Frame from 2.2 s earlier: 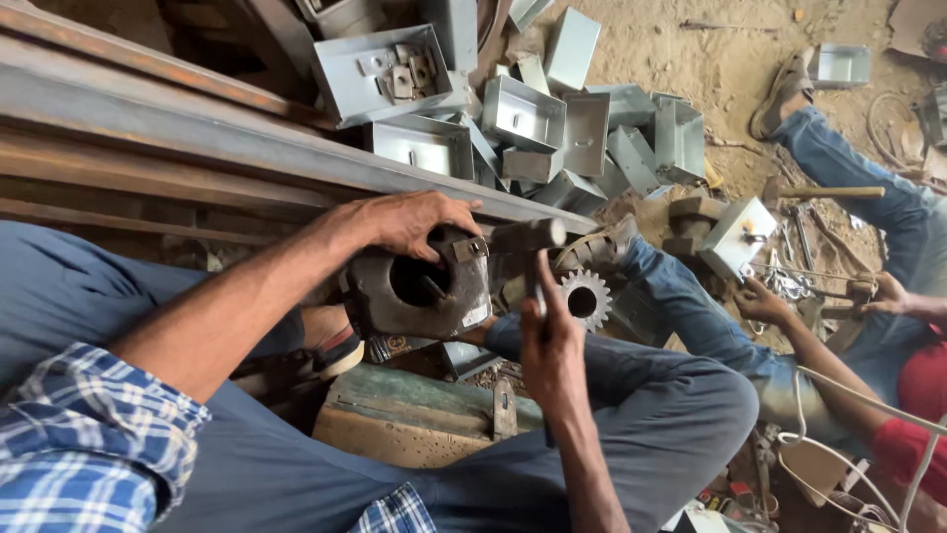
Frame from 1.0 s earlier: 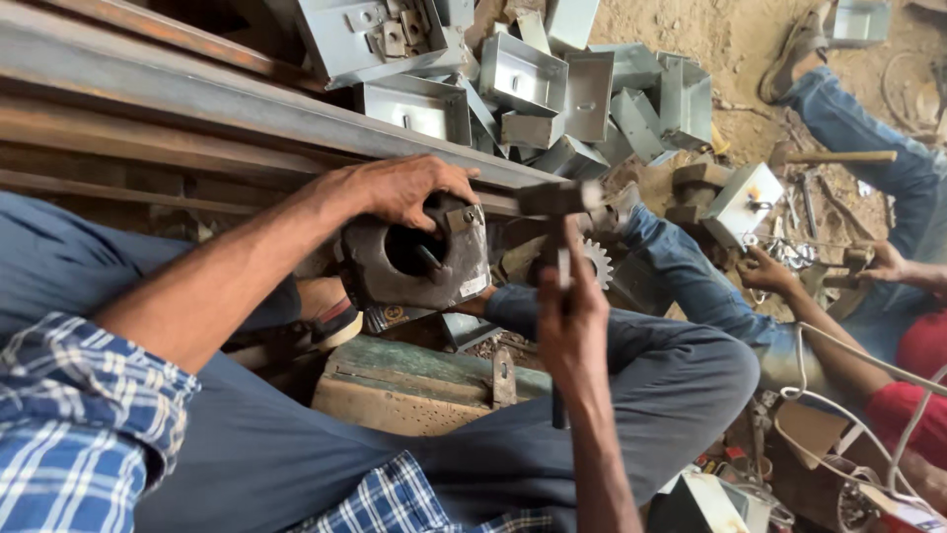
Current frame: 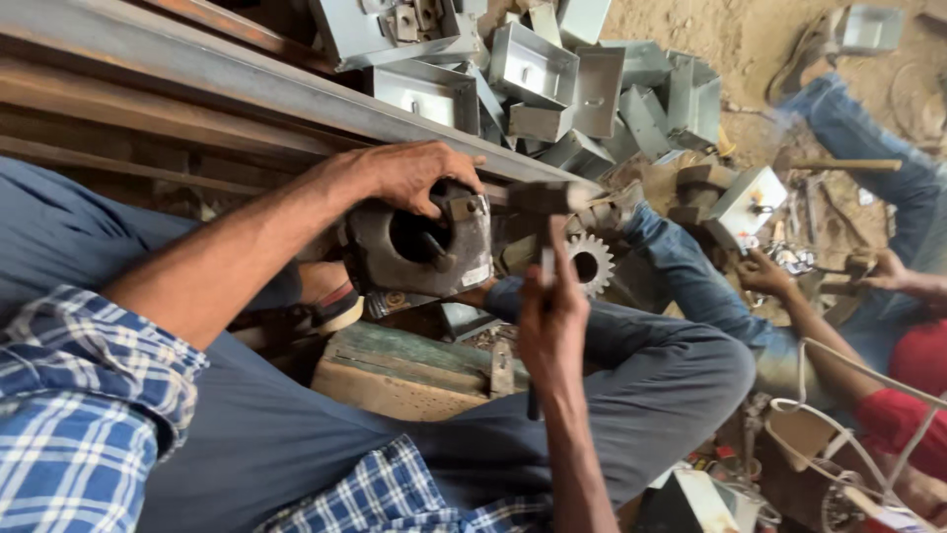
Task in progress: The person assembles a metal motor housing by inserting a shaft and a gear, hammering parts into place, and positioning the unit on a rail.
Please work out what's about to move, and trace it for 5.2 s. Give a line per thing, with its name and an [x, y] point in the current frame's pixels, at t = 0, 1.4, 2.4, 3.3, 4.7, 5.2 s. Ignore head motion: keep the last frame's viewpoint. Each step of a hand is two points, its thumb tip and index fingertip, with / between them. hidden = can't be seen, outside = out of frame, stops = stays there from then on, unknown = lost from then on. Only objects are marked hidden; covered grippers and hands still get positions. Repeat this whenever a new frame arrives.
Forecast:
ball-peen hammer: [546, 241] [559, 234] [541, 236] [542, 237] [488, 268] [529, 267]
left hand: [436, 226]/[483, 198] [435, 222]/[474, 197] [431, 227]/[469, 197] [437, 219]/[460, 203] [434, 215]/[474, 195] [441, 223]/[475, 203]
right hand: [532, 269]/[557, 218] [546, 267]/[571, 215] [533, 255]/[549, 222] [531, 260]/[547, 205] [484, 300]/[510, 240] [523, 300]/[541, 256]

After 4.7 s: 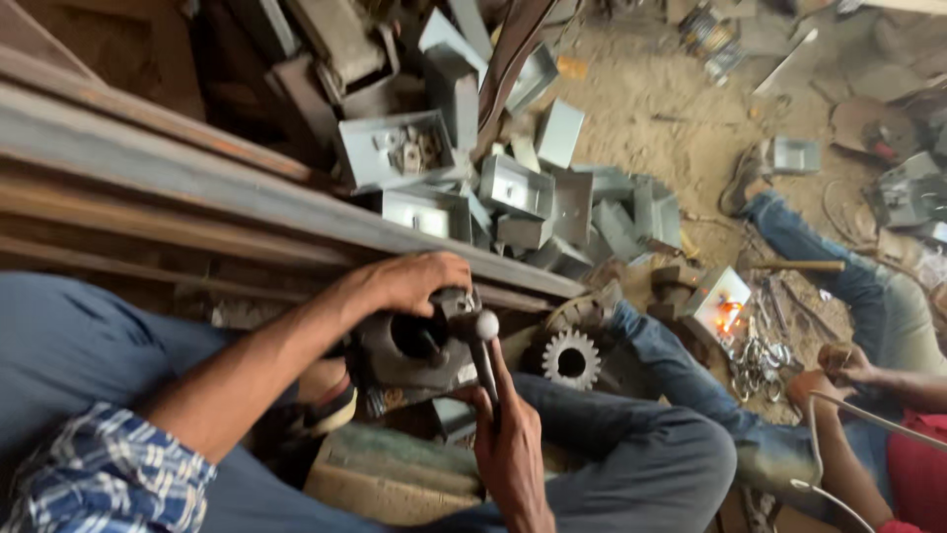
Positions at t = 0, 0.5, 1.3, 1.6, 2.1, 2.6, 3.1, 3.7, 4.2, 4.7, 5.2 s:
ball-peen hammer: [481, 358] [517, 357] [571, 305] [520, 311] [548, 306] [549, 358] [544, 351] [518, 324] [487, 330] [531, 347] [531, 350]
small metal hinge plate with holes: [454, 303] [462, 311] [459, 306] [452, 308] [453, 305] [456, 306] [453, 288] [463, 303] [454, 301] [443, 296] [433, 292]
left hand: [430, 308]/[466, 290] [437, 315]/[467, 297] [440, 318]/[467, 292] [459, 283]/[462, 288] [431, 321]/[459, 291] [431, 336]/[462, 298] [456, 312]/[464, 272] [461, 339]/[465, 287] [463, 337]/[456, 298] [460, 307]/[460, 299] [440, 301]/[438, 287]
right hand: [478, 388]/[500, 333] [514, 387]/[527, 347] [563, 335]/[588, 295] [515, 338]/[524, 292] [539, 334]/[563, 296] [540, 366]/[561, 326] [533, 370]/[559, 336] [510, 354]/[521, 308] [492, 360]/[497, 312] [521, 369]/[542, 327] [521, 378]/[542, 338]

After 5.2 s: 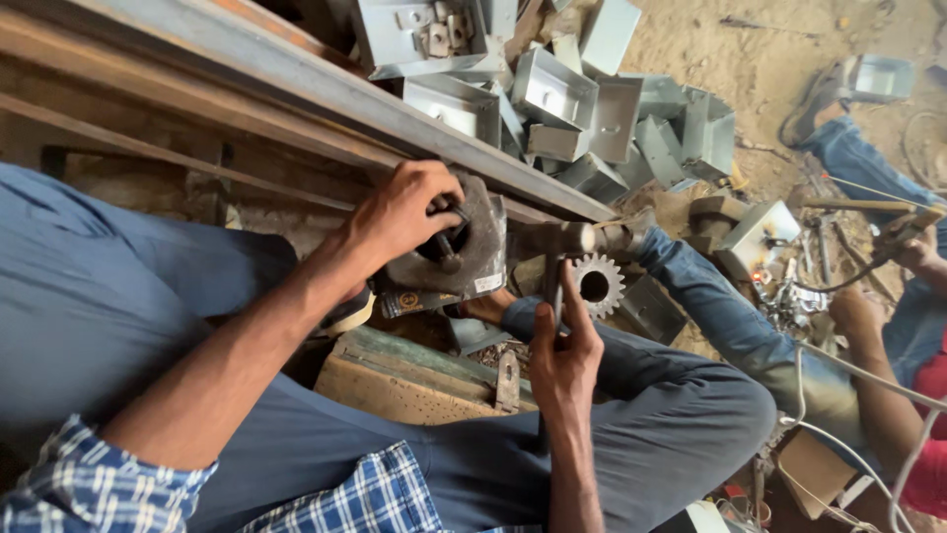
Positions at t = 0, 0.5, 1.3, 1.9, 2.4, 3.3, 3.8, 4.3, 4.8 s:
ball-peen hammer: [555, 275] [540, 288] [554, 302] [540, 303] [545, 302] [547, 285] [550, 270] [556, 240] [549, 240]
small metal hinge plate with holes: [451, 204] hidden hidden hidden hidden [484, 211] [482, 214] [487, 218] [483, 231]
left hand: [458, 215]/[458, 200] [450, 220]/[466, 213] [456, 206]/[447, 220] [449, 240]/[436, 231] [448, 232]/[434, 225] [469, 207]/[485, 198] [469, 217]/[481, 202] [467, 217]/[480, 204] [464, 230]/[476, 214]
right hand: [541, 305]/[569, 264] [529, 316]/[555, 276] [542, 321]/[568, 286] [746, 235]/[759, 235] [611, 294]/[615, 281] [539, 308]/[560, 270] [539, 297]/[566, 254] [543, 278]/[562, 225] [539, 278]/[558, 225]

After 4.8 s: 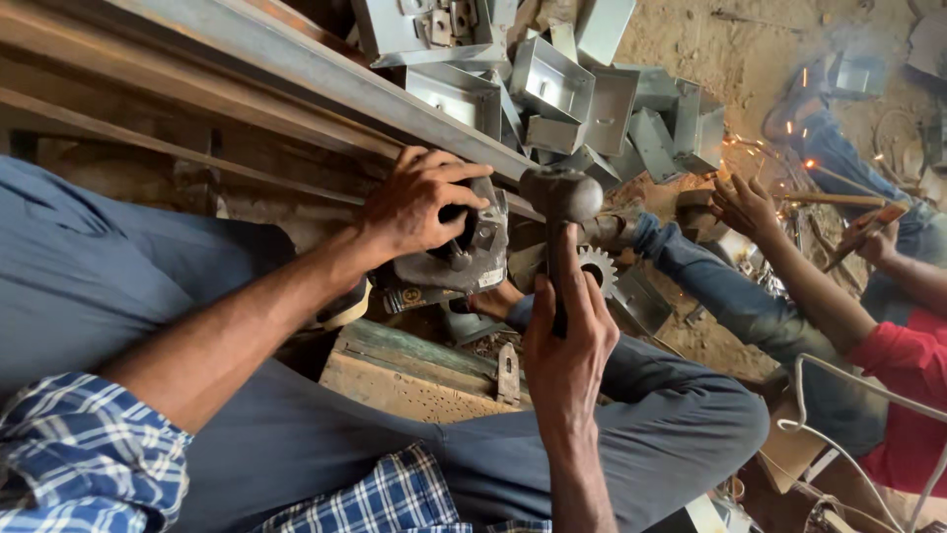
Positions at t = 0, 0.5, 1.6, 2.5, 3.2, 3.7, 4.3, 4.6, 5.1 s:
ball-peen hammer: [559, 240] [550, 245] [525, 245] [560, 240] [552, 240] [516, 238] [551, 245] [544, 238] [508, 248]
left hand: [465, 224]/[478, 209] [470, 210]/[479, 199] [464, 205]/[473, 196] stops
right hand: [547, 279]/[570, 224] [545, 282]/[562, 231] [531, 283]/[543, 229] [535, 283]/[552, 224] [535, 284]/[549, 227] [522, 276]/[528, 222] [531, 288]/[542, 231] [535, 277]/[549, 222] [517, 286]/[525, 229]

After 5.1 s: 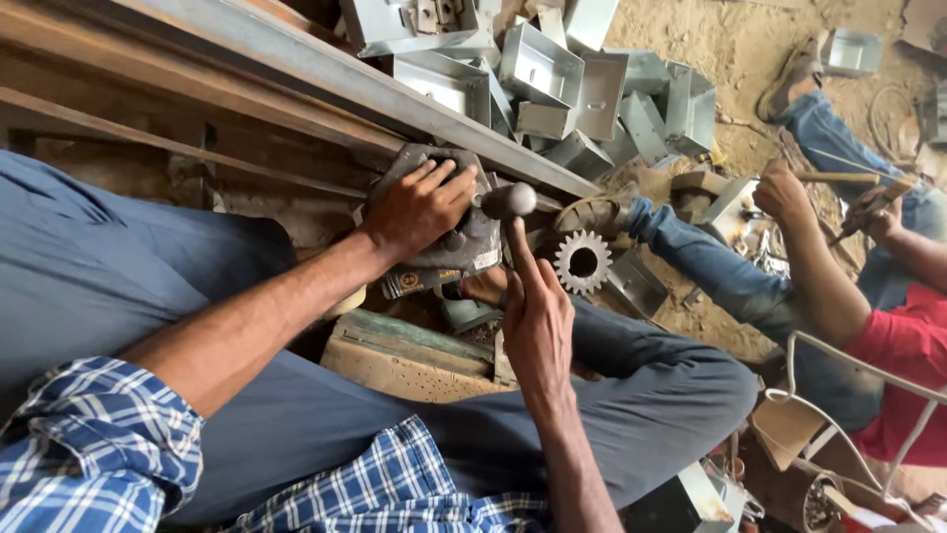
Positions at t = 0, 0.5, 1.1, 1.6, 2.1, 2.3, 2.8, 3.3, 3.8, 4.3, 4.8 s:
ball-peen hammer: [511, 235] [544, 228] [516, 256] [530, 263] [559, 264] [556, 259] [504, 231] [540, 272] [547, 272] [543, 267] [544, 246]
small metal hinge plate with holes: [480, 212] [485, 214] [492, 201] [488, 235] [473, 216] [477, 214] [471, 213] [465, 212] [484, 209] [480, 216] [494, 197]
left hand: [462, 195]/[469, 180] [460, 198]/[470, 181] [461, 209]/[473, 188] [469, 213]/[486, 204] [461, 193]/[478, 184] [446, 196]/[476, 193] [439, 199]/[479, 187] [449, 192]/[468, 192] [457, 190]/[473, 183] [460, 196]/[476, 192] [451, 183]/[474, 190]
right hand: [520, 272]/[527, 217] [536, 267]/[548, 217] [525, 307]/[530, 244] [530, 301]/[544, 250] [549, 293]/[571, 251] [548, 291]/[567, 246] [512, 273]/[517, 217] [534, 300]/[549, 255] [543, 303]/[560, 260] [538, 301]/[555, 256] [542, 278]/[554, 230]

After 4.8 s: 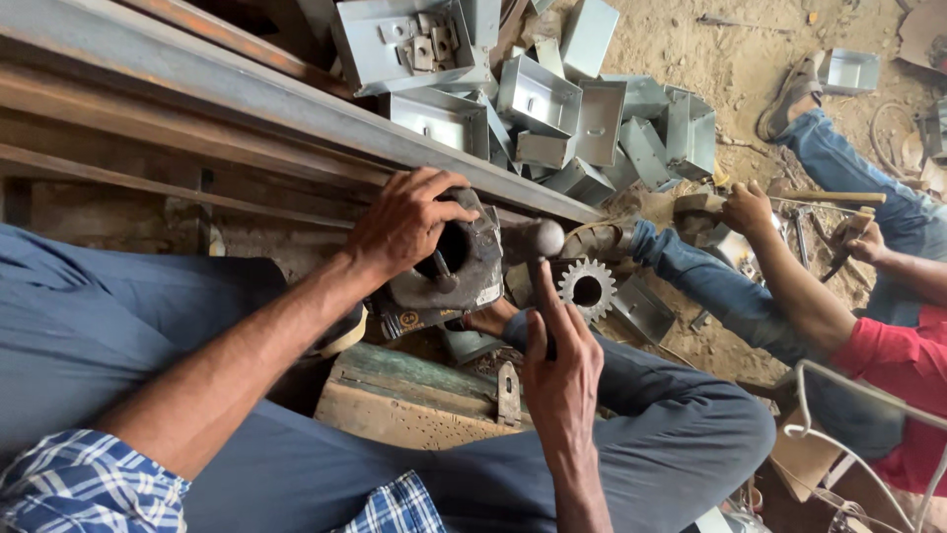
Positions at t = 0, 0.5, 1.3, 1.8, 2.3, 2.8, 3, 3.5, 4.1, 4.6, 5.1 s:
ball-peen hammer: [537, 277] [544, 246] [557, 281] [554, 286] [552, 291] [553, 291] [560, 289] [553, 290] [547, 278] [468, 268] [527, 290]
small metal hinge plate with holes: [487, 225] [482, 225] [481, 235] [485, 244] hidden hidden hidden [482, 245] [475, 233] [484, 225] [481, 222]
left hand: [444, 213]/[467, 219] [437, 204]/[465, 216] [449, 219]/[467, 204] [489, 252]/[482, 250] [473, 235]/[485, 246] [487, 243]/[489, 251] [474, 243]/[487, 252] [475, 228]/[491, 229] [442, 210]/[468, 195] [442, 198]/[469, 188] [447, 211]/[474, 182]
right hand: [537, 310]/[547, 261] [545, 292]/[552, 238] [543, 305]/[575, 261] [543, 315]/[573, 274] [541, 318]/[570, 275] [541, 320]/[568, 279] [549, 319]/[575, 283] [541, 318]/[568, 282] [545, 304]/[563, 257] [485, 303]/[481, 244] [513, 312]/[541, 269]

